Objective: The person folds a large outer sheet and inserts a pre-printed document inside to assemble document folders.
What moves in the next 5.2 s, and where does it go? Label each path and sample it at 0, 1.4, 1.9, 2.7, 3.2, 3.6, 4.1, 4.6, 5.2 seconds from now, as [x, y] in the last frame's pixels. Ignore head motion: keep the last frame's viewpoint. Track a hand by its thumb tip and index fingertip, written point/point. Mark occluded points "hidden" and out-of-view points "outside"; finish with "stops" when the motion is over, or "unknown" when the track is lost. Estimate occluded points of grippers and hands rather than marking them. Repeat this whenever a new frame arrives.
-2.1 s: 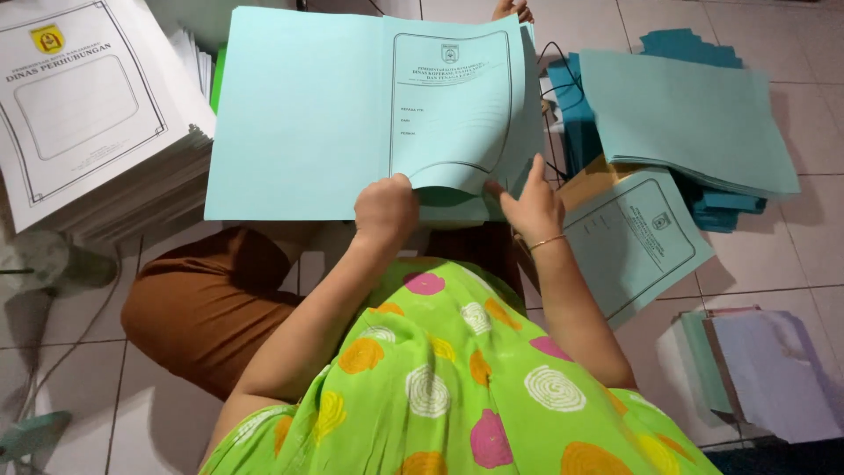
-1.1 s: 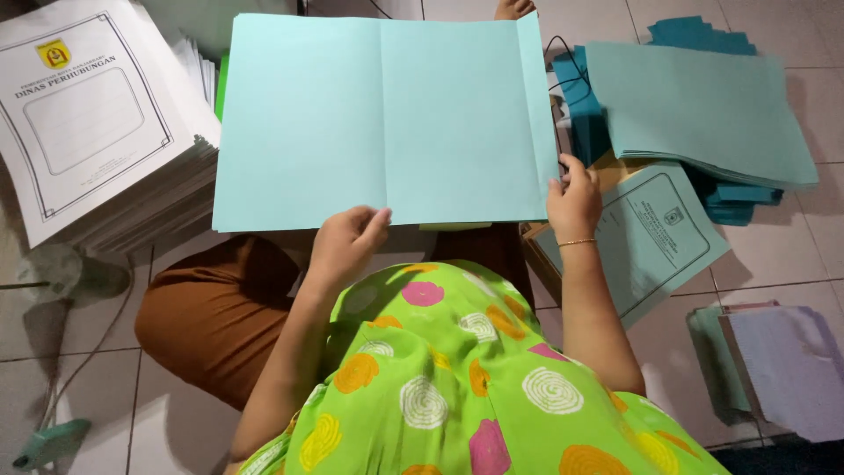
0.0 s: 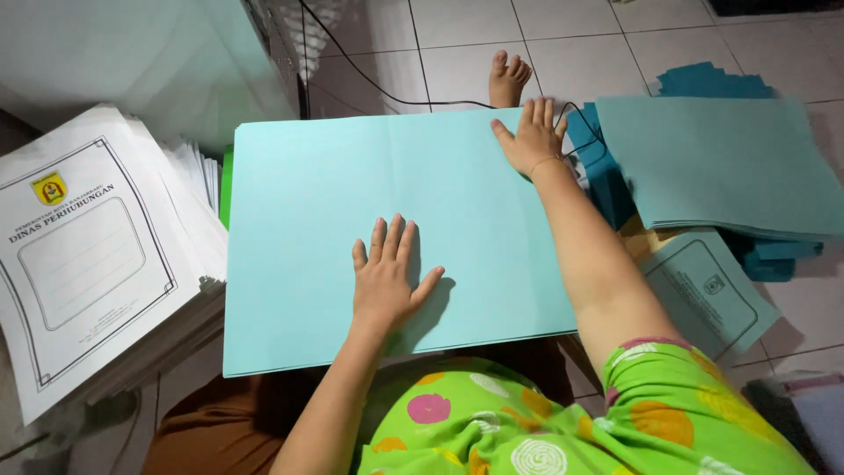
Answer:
left hand: [443, 270]/[411, 226] [395, 265]/[399, 223] [394, 263]/[398, 224] [392, 256]/[396, 221] stops
right hand: [493, 117]/[530, 100] [522, 275]/[564, 240] [498, 135]/[537, 120] [425, 320]/[441, 273] [505, 185]/[542, 161] [510, 168]/[546, 145] [435, 314]/[474, 264] [531, 306]/[570, 270] [499, 128]/[533, 104]

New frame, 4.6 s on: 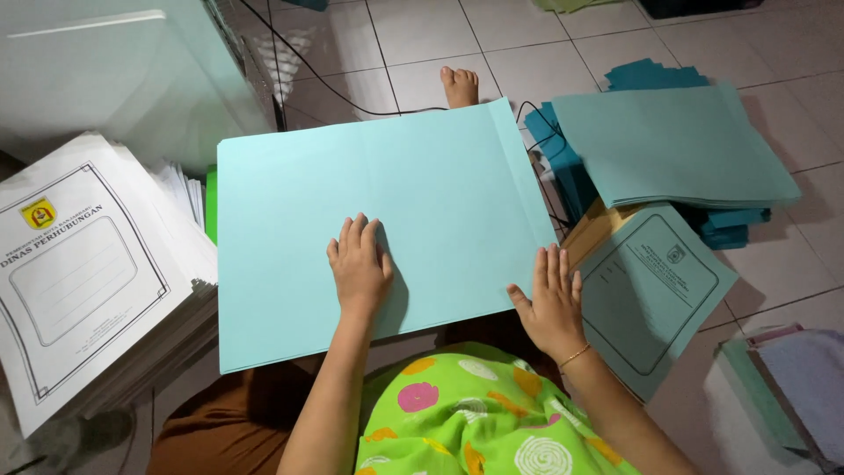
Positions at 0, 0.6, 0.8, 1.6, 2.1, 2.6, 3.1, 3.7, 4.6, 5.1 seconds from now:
left hand: [377, 252]/[377, 224] [378, 252]/[376, 227] [379, 251]/[376, 226] [379, 252]/[375, 228] [380, 249]/[375, 229] [381, 251]/[376, 231] [379, 246]/[374, 229] [382, 249]/[376, 230] [383, 247]/[377, 229] [403, 247]/[377, 219]
right hand: [507, 287]/[540, 251] [463, 130]/[492, 106] [492, 219]/[524, 189] [475, 300]/[499, 257] [448, 129]/[469, 106] [500, 273]/[517, 238] [397, 331]/[408, 278] [457, 150]/[483, 124] [388, 352]/[395, 292] [515, 223]/[547, 194]

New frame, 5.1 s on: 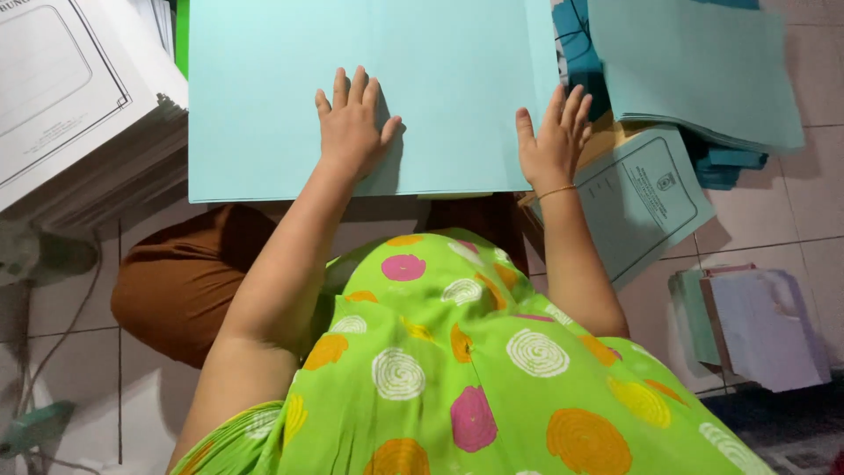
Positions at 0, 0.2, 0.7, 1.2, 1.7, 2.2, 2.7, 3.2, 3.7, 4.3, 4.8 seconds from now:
left hand: [398, 118]/[373, 82] [435, 145]/[395, 103] outside [445, 194]/[427, 139] [271, 170]/[214, 143] [424, 82]/[387, 39] [428, 119]/[399, 72] [253, 177]/[203, 144] [426, 145]/[395, 96] [427, 96]/[393, 57] [253, 174]/[202, 144]
right hand: [523, 110]/[563, 85] [505, 119]/[547, 95] [499, 127]/[545, 103] stops

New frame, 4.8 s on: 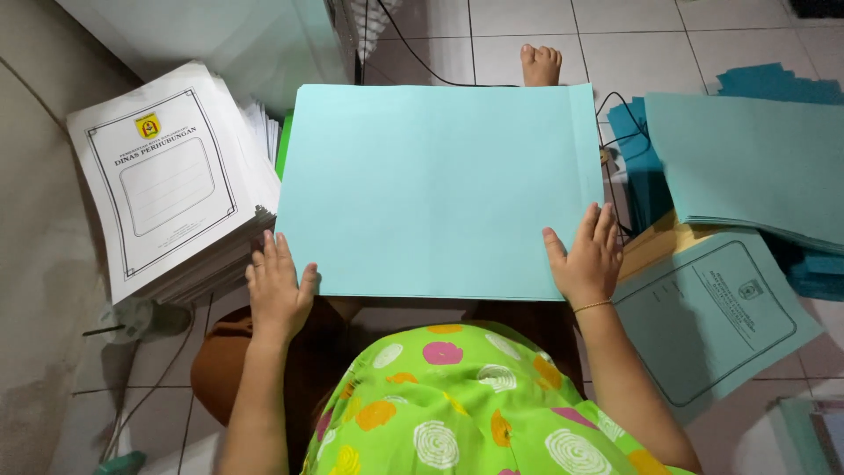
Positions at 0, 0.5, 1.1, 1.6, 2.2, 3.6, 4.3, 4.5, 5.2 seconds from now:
light blue printed folder: [709, 321] [709, 321] [709, 321] [709, 321] [709, 321] [733, 359] [513, 185] [512, 195] [499, 182]
left hand: [315, 264]/[280, 236] [461, 268]/[442, 223] [471, 173]/[443, 141] [328, 263]/[294, 232] [463, 285]/[452, 241] [629, 343]/[610, 324] [444, 277]/[432, 247] [434, 272]/[426, 252] [431, 270]/[431, 255]
right hand: [545, 231]/[594, 207] [545, 230]/[595, 206] [544, 234]/[592, 210] [545, 234]/[593, 210] [540, 232]/[590, 209] [759, 453]/[779, 457] [583, 250]/[601, 228] [580, 252]/[592, 236] [547, 257]/[594, 233]

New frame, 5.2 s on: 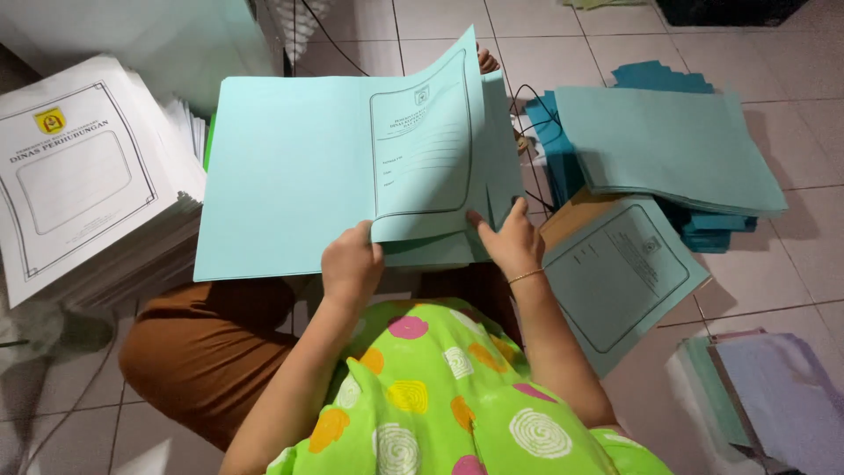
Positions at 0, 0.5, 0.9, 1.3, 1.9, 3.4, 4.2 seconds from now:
light blue printed folder: [429, 158] [357, 174] [357, 175] [360, 175] [363, 169] stops
left hand: [371, 246]/[371, 232] [325, 249]/[338, 278] [318, 250]/[324, 276] [344, 245]/[330, 240] [390, 208]/[365, 172] [376, 198]/[363, 169] [358, 205]/[364, 172]
right hand: [477, 223]/[516, 199] [493, 212]/[508, 210] [521, 221]/[534, 201] [522, 221]/[527, 206] [512, 224]/[512, 200] [454, 93]/[490, 84] [358, 262]/[376, 211]

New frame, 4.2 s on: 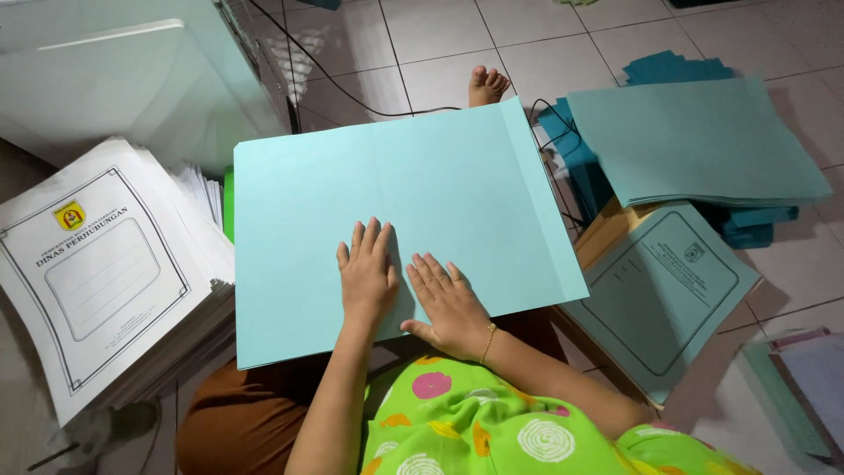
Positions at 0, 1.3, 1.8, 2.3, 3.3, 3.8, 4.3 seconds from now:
right hand: [398, 327]/[408, 268] [470, 160]/[495, 136] [507, 268]/[537, 234] [475, 130]/[504, 110] [478, 292]/[504, 252] [418, 352]/[406, 309] [485, 206]/[518, 179]

